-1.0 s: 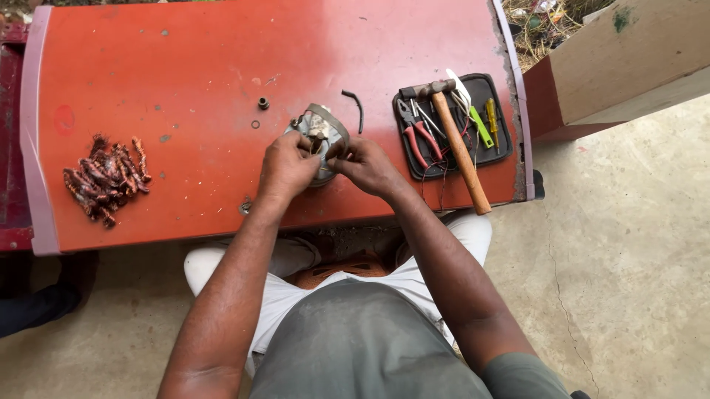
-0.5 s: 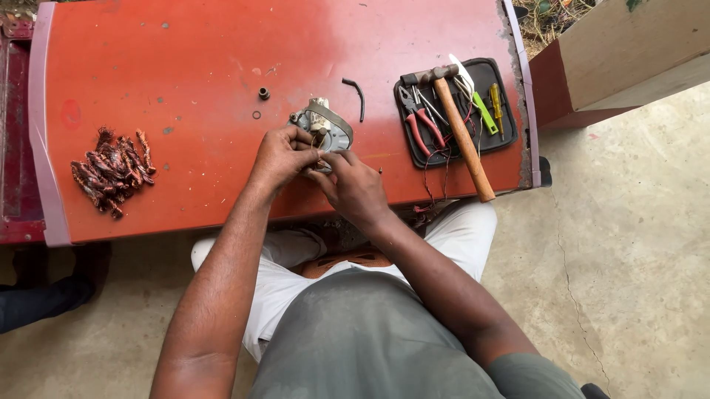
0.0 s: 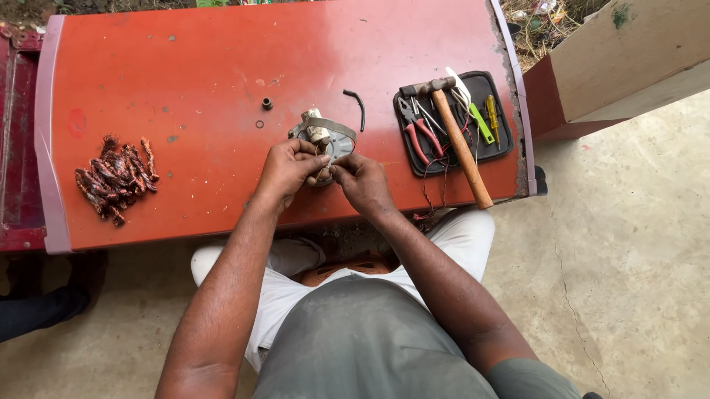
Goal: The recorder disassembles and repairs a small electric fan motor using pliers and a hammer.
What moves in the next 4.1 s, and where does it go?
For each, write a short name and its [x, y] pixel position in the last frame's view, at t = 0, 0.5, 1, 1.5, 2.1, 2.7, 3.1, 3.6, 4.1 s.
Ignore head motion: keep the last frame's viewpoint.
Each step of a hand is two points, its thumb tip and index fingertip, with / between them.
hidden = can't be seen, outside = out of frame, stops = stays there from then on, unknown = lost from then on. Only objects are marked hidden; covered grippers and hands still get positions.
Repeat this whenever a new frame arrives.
round grey metal fan motor with white capacitor: [324, 144] [316, 151] [313, 157] [316, 159] [316, 157] [312, 157] stops
left hand: [324, 157]/[320, 153] [314, 173]/[317, 165] [312, 168]/[317, 169] [319, 172]/[325, 175] [318, 170]/[326, 173] [314, 170]/[320, 171] [308, 181]/[308, 171] [295, 173]/[292, 171] [289, 175]/[288, 162]
right hand: [334, 169]/[336, 167] [326, 178]/[324, 175] [330, 171]/[348, 164] [327, 174]/[323, 169] [328, 168]/[324, 170] [327, 171]/[317, 174] [323, 175]/[323, 175] [335, 168]/[340, 175] [334, 175]/[339, 175]

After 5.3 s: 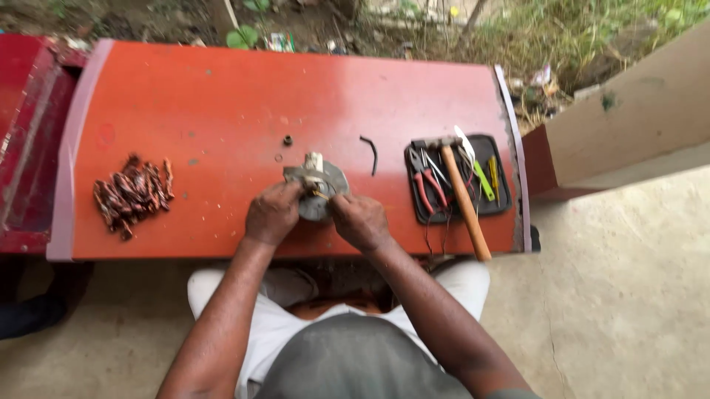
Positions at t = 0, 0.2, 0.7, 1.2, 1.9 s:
left hand: [297, 190]/[300, 188] [305, 196]/[280, 188] [327, 194]/[326, 162] [326, 191]/[326, 159] [320, 185]/[324, 160]
right hand: [331, 206]/[339, 207] [332, 202]/[337, 199] [342, 202]/[342, 194] [336, 199]/[338, 192] [346, 195]/[347, 196]

